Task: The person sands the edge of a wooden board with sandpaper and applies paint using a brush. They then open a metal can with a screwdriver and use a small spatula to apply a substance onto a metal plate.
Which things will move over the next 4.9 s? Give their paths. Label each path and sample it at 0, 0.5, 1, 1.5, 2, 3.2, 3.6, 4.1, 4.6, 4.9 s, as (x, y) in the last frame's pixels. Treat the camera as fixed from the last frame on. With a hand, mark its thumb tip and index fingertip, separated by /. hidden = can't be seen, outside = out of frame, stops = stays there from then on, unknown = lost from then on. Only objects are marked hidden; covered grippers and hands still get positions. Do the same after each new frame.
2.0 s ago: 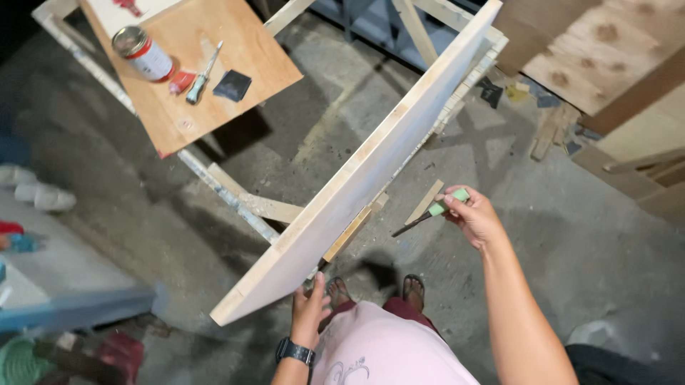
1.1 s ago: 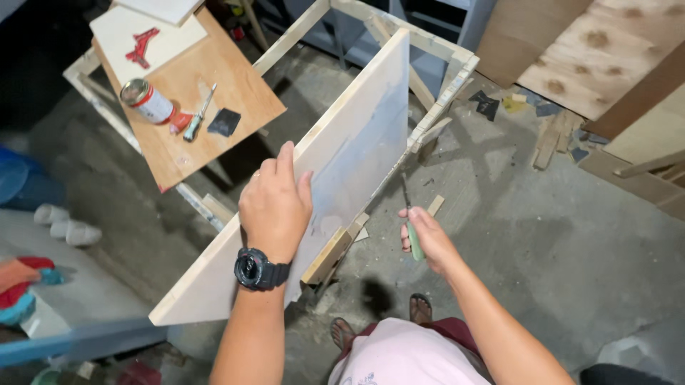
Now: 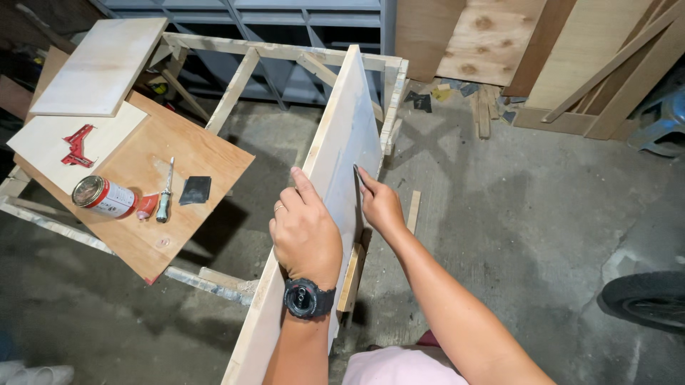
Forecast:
green-handled chisel: (361, 184) (360, 181) (358, 184) (359, 180) (358, 178) (361, 177) (361, 175) (369, 175) (352, 202) (359, 173)
right hand: (366, 194)/(361, 175) (364, 192)/(361, 173) (364, 196)/(360, 178) (364, 192)/(360, 172) (364, 192)/(360, 175) (369, 190)/(362, 171) (368, 189)/(362, 169) (371, 186)/(369, 169) (359, 221)/(353, 192) (363, 188)/(358, 161)

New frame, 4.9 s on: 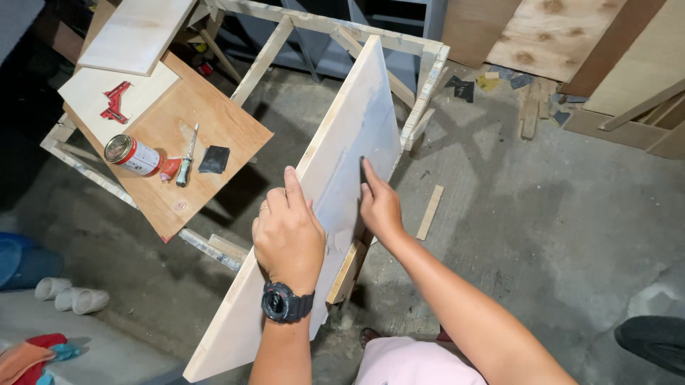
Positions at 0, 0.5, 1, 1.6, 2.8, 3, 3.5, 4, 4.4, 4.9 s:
large wooden board with blue-gray patches: (330, 192) (329, 188) (335, 192) (335, 190) (329, 204) (327, 205) (323, 225) (324, 210) (331, 212) (331, 212)
green-handled chisel: (364, 174) (351, 162) (388, 175) (378, 171) (383, 179) (399, 228) (357, 274) (322, 288) (294, 257) (305, 317)
left hand: (308, 207)/(289, 179) (308, 206)/(288, 177) (310, 208)/(289, 179) (311, 206)/(291, 179) (303, 218)/(286, 187) (291, 252)/(273, 236) (240, 350)/(213, 350) (276, 344)/(261, 344) (241, 361)/(231, 360) outside/(255, 383)
right hand: (366, 191)/(365, 162) (358, 180)/(355, 152) (390, 186)/(387, 164) (384, 183)/(380, 162) (383, 179)/(382, 168) (391, 222)/(390, 213) (361, 288)/(350, 278) (328, 303)/(312, 290) (297, 273)/(285, 252) (291, 315)/(274, 311)

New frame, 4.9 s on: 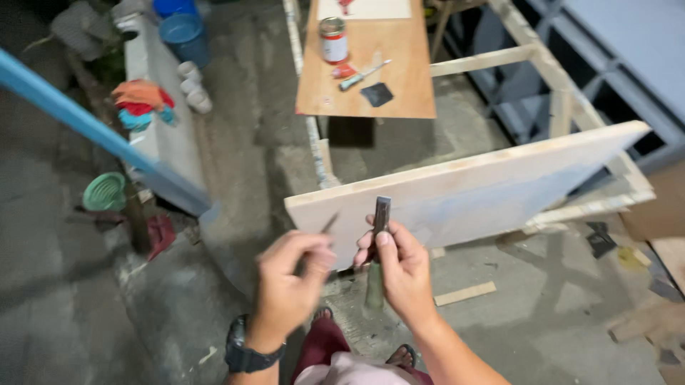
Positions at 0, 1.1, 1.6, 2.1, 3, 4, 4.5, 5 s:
green-handled chisel: (378, 252) (315, 93) (324, 96) stops
left hand: (330, 256)/(332, 252) (314, 103)/(311, 96) (306, 118)/(304, 113) unknown

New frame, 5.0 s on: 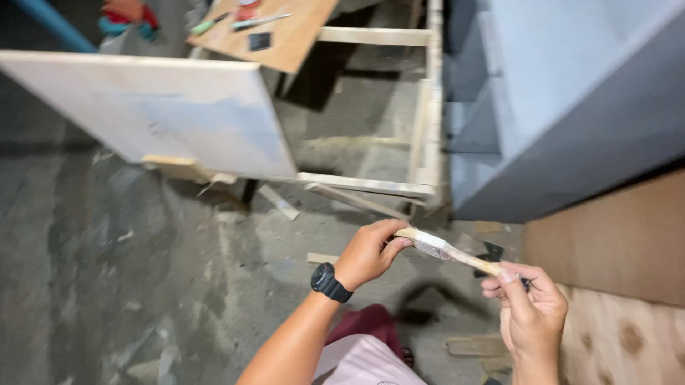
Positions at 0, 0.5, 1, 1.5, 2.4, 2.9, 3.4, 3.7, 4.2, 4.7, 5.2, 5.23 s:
large wooden board with blue-gray patches: (171, 118) (171, 118) (165, 112) (170, 107) (170, 104) (168, 104) (168, 104) (168, 102) (179, 103) stops
paintbrush: (449, 252) (250, 209) (246, 150) (224, 98) (246, 168) (246, 191) (227, 147) (221, 117) (239, 192) (239, 196) (244, 165) (243, 191)
left hand: (409, 246)/(412, 237) (221, 200)/(211, 208) (189, 109)/(164, 57) (188, 110)/(173, 61) (173, 108)/(176, 64) (170, 111)/(175, 68) (171, 111)/(175, 71) (150, 88)/(139, 41) (140, 99)/(127, 51) (141, 98)/(127, 49) stops
right hand: (504, 280)/(502, 274) (263, 234)/(263, 220) (246, 179)/(244, 159) (226, 141)/(226, 121) (241, 188)/(250, 179) (239, 204)/(250, 196) (222, 172)/(231, 158) (214, 158)/(228, 142) (231, 212)/(241, 198) (231, 217)/(243, 207) (236, 194)/(247, 178) (237, 211)/(247, 200)

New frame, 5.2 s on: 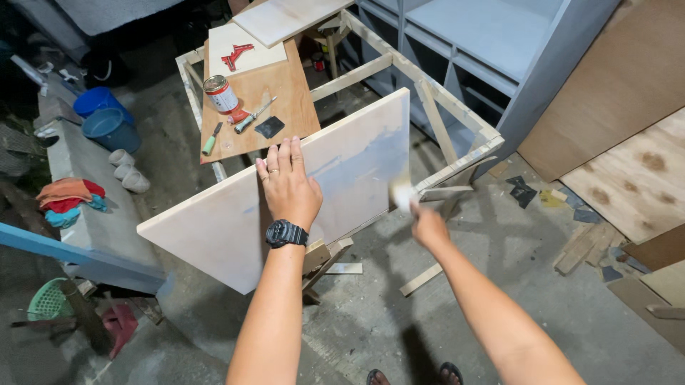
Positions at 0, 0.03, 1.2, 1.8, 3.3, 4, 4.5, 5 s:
paintbrush: (405, 197) (408, 224) (349, 218) (357, 235) (373, 191) (370, 168) (382, 141) (368, 225)
left hand: (310, 188)/(295, 146) (310, 188)/(295, 146) (297, 183)/(297, 144) (297, 184)/(297, 145) (296, 185)/(295, 144) (302, 191)/(295, 145) (299, 188)/(296, 145) (296, 187)/(294, 145)
right hand: (419, 222)/(412, 207) (421, 241)/(414, 230) (365, 239)/(359, 226) (364, 250)/(361, 244) (390, 218)/(388, 204) (381, 211)/(377, 182) (394, 182)/(388, 155) (387, 249)/(383, 238)

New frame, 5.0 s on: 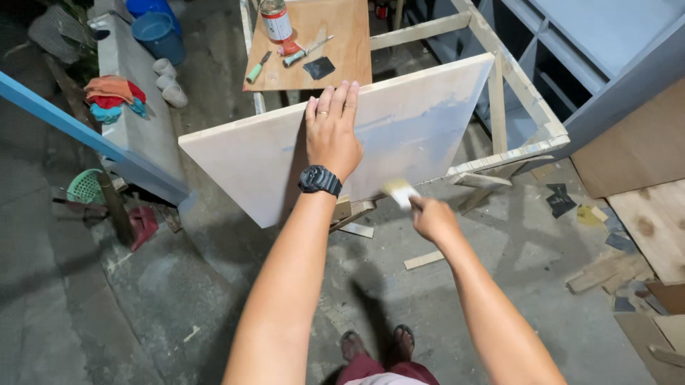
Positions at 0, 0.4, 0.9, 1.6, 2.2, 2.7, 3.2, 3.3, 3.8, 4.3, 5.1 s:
large wooden board with blue-gray patches: (348, 141) (345, 145) (341, 152) (447, 140) (459, 133) (456, 120) stops
paintbrush: (405, 196) (372, 157) (401, 197) (472, 216) (481, 167) (452, 224) (457, 150) (441, 205) (484, 111) (505, 100) (459, 121)
left hand: (347, 138)/(357, 92) (303, 137)/(300, 102) (321, 129)/(307, 118) (429, 110)/(408, 108) (420, 103)/(394, 118) (400, 93)/(374, 114) stops
right hand: (418, 223)/(417, 212) (380, 191)/(376, 167) (404, 224)/(412, 205) (474, 247)/(478, 227) (487, 201)/(491, 178) (451, 233)/(446, 220) (467, 178)/(469, 161) (449, 219)/(444, 208) (486, 153)/(490, 132) (508, 148)/(506, 121) (464, 153)/(452, 157)

